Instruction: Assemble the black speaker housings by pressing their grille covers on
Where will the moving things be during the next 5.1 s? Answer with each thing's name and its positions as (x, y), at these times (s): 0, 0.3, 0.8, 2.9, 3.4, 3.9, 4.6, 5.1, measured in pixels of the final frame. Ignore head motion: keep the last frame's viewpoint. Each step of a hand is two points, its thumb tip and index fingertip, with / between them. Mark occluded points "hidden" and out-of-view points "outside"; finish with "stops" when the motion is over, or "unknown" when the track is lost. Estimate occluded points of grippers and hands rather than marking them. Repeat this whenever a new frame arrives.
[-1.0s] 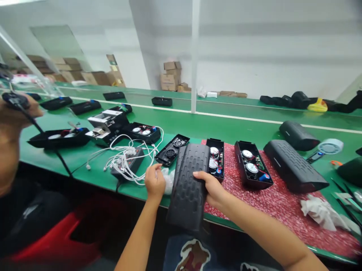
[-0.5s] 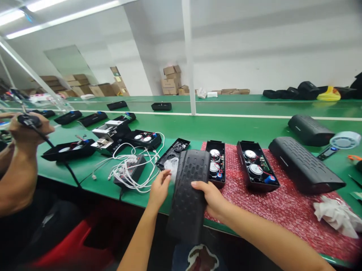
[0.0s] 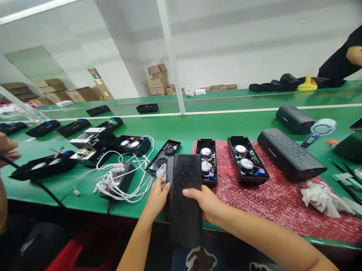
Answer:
black speaker grille cover: (186, 199) (244, 195) (252, 207) (265, 209) (284, 179) (304, 147) (251, 156) (249, 158)
black speaker grille cover: hidden (181, 181) (171, 176) (221, 199) (206, 175) (192, 151) (206, 160) (206, 159)
left hand: (168, 182)/(165, 174) (191, 185)/(175, 172) (178, 183)/(161, 164) (206, 204)/(235, 200) unknown
right hand: (183, 192)/(179, 189) (249, 210)/(237, 192) (249, 205)/(238, 193) (292, 215)/(234, 204) unknown

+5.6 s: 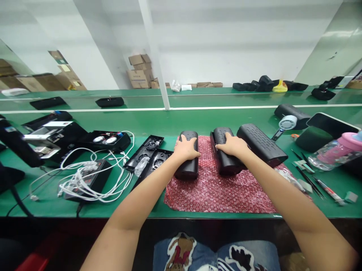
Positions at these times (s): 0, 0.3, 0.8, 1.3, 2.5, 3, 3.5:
black speaker grille cover: (227, 149) (226, 149) (224, 149) (224, 149) (224, 154) (222, 181) (219, 187)
black speaker grille cover: (187, 154) (187, 153) (188, 153) (188, 152) (189, 153) (190, 188) (192, 183)
black speaker housing with drivers: (187, 166) (187, 166) (187, 166) (187, 166) (188, 167) (201, 190) (202, 186)
black speaker housing with drivers: (226, 162) (226, 162) (226, 162) (226, 162) (225, 169) (235, 187) (232, 189)
left hand: (201, 156)/(196, 139) (200, 154)/(195, 136) (202, 154)/(196, 137) (201, 153)/(196, 137) (194, 147)/(182, 131) (199, 178)/(184, 158) (199, 173)/(184, 159)
right hand: (216, 146)/(226, 138) (213, 145)/(223, 135) (213, 145)/(223, 133) (214, 144)/(223, 136) (220, 154)/(227, 144) (231, 194)/(237, 164) (231, 182)/(234, 165)

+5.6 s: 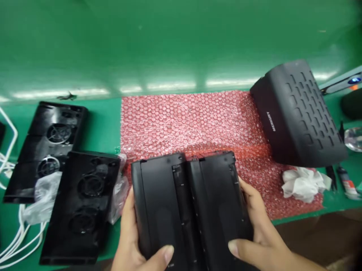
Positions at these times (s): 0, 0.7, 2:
black speaker grille cover: (201, 218) (203, 224) (206, 227)
black speaker housing with drivers: (222, 212) (227, 222) (228, 224)

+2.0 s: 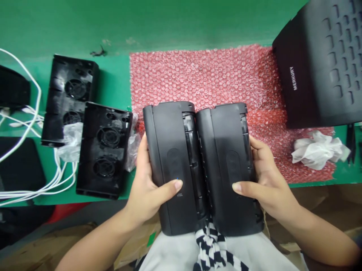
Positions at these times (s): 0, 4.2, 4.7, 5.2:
black speaker grille cover: (210, 172) hidden hidden (317, 160)
black speaker grille cover: (158, 170) (259, 155) (259, 155) (233, 163)
black speaker housing with drivers: (180, 169) (235, 156) (235, 156) (207, 157)
black speaker housing with drivers: (232, 169) hidden hidden (283, 159)
left hand: (183, 177)/(150, 131) (234, 195)/(216, 146) (232, 195)/(219, 148) (239, 209)/(231, 167)

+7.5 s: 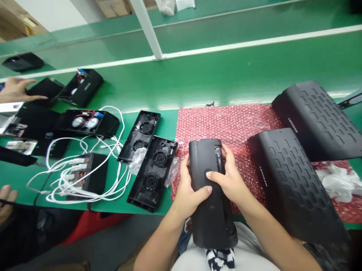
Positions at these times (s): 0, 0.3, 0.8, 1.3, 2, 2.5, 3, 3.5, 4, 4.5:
left hand: (212, 185)/(191, 155) (213, 185)/(192, 155) (213, 184)/(190, 156) (215, 196)/(189, 154) (224, 192)/(194, 154) (224, 191)/(193, 153) (224, 191)/(192, 155) (225, 190)/(193, 155) (224, 191)/(193, 155) (222, 191)/(193, 155)
right hand: (208, 172)/(220, 144) (208, 172)/(221, 144) (213, 175)/(222, 150) (208, 192)/(223, 155) (216, 189)/(226, 154) stops

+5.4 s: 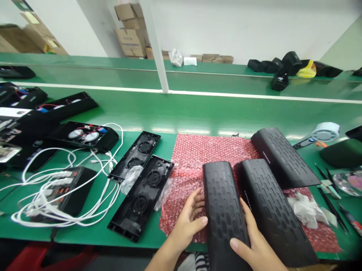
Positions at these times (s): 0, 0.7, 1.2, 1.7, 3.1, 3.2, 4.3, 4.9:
black speaker grille cover: (274, 209) (274, 209) (274, 209) (281, 209) (236, 205) (235, 205) (233, 204) (231, 201)
black speaker grille cover: (225, 215) (211, 105) (225, 107) stops
black speaker housing with drivers: hidden (212, 119) (224, 120) stops
black speaker housing with drivers: (249, 202) (249, 202) (249, 202) (254, 203) (249, 213) (248, 213) (247, 212) (245, 211)
right hand: (231, 233)/(238, 200) (210, 106)/(210, 105) (226, 116)/(226, 115) (278, 195)/(269, 186) (246, 189)/(244, 169) (249, 196)/(243, 169) (253, 212)/(245, 172) (247, 203)/(245, 172)

